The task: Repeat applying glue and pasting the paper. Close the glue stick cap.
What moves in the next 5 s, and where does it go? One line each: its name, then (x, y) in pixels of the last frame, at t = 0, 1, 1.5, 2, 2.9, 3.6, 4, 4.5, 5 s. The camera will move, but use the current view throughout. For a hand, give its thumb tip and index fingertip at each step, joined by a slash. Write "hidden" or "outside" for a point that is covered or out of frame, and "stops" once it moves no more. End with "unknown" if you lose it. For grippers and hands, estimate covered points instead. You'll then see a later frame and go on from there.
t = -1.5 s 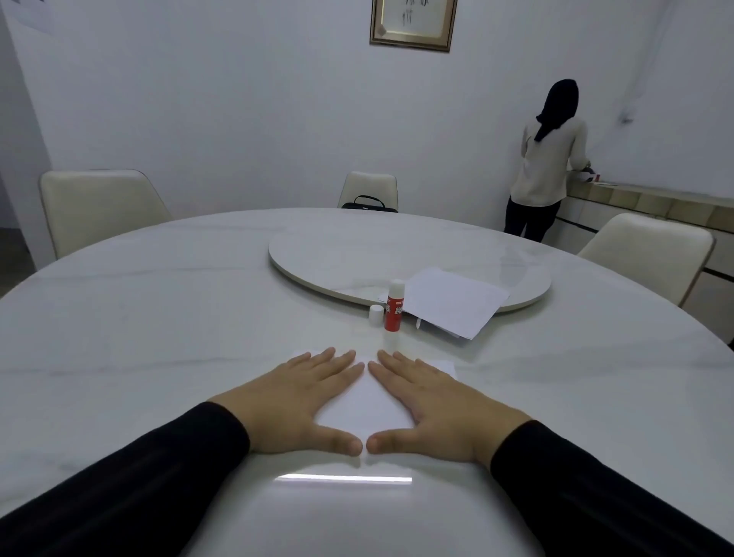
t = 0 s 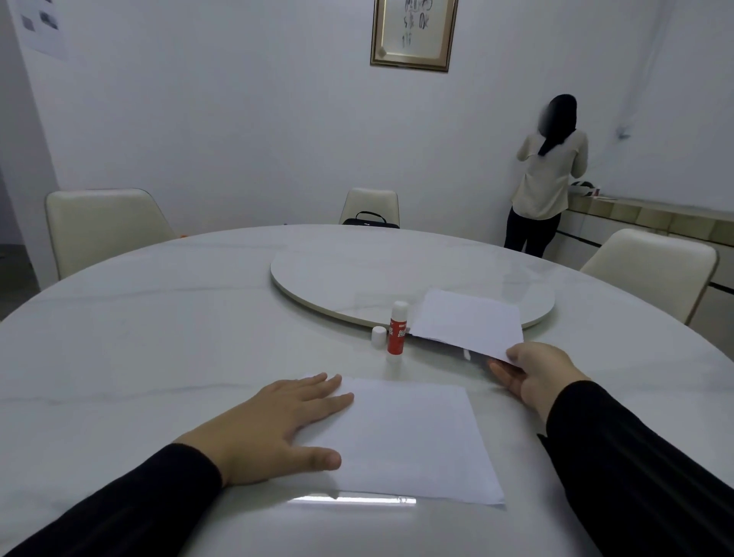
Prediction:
stack of white paper sheets: (468, 323) (468, 374) (371, 403) (388, 435) (372, 440) (387, 421) stops
red glue stick: (397, 330) (397, 330) (397, 330) (397, 330) (397, 330) (397, 330) (400, 315) (380, 292) (382, 295)
left hand: (342, 463)/(361, 390) (282, 326)/(342, 334) (308, 364)/(314, 352) (304, 391)/(308, 360) (287, 372)/(294, 364) (370, 321)/(347, 306) (405, 312)/(402, 316) (379, 285)/(383, 285) (380, 289)/(388, 288)
right hand: (507, 358)/(504, 348) (571, 273)/(534, 248) (437, 366)/(444, 352) (469, 395)/(473, 392) (448, 381)/(447, 377) (445, 346)/(462, 338) (433, 332)/(427, 330) (378, 339)/(398, 328) (386, 332)/(379, 330)

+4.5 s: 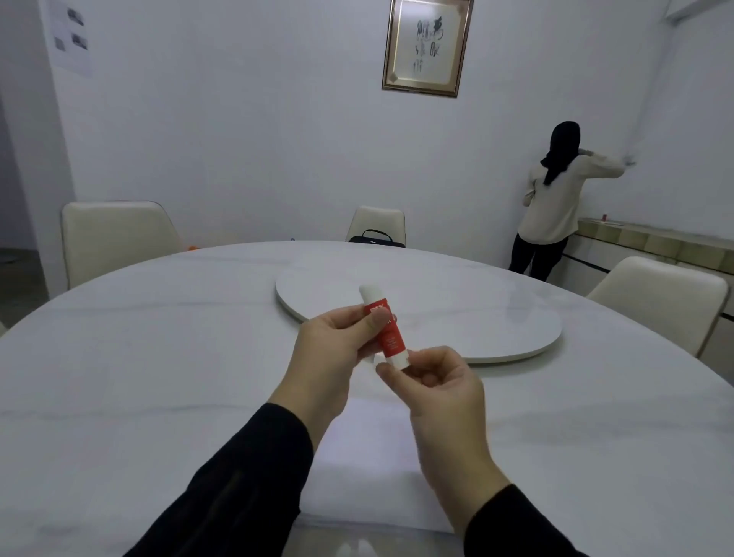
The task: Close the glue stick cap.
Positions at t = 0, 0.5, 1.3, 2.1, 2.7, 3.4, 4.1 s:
red glue stick: (385, 327) (387, 333) (392, 348) (352, 341) (385, 368) (381, 369) (375, 383)
left hand: (384, 312)/(388, 311) (385, 316)/(392, 315) (394, 327)/(396, 327) (357, 322)/(373, 320) (382, 351)/(403, 346) (380, 350)/(405, 349) (376, 358)/(402, 365)
right hand: (381, 367)/(401, 355) (389, 361)/(382, 358) (403, 350)/(366, 372) (389, 371)/(373, 362) (399, 317)/(395, 303) (399, 326)/(387, 308) (372, 334)/(382, 331)

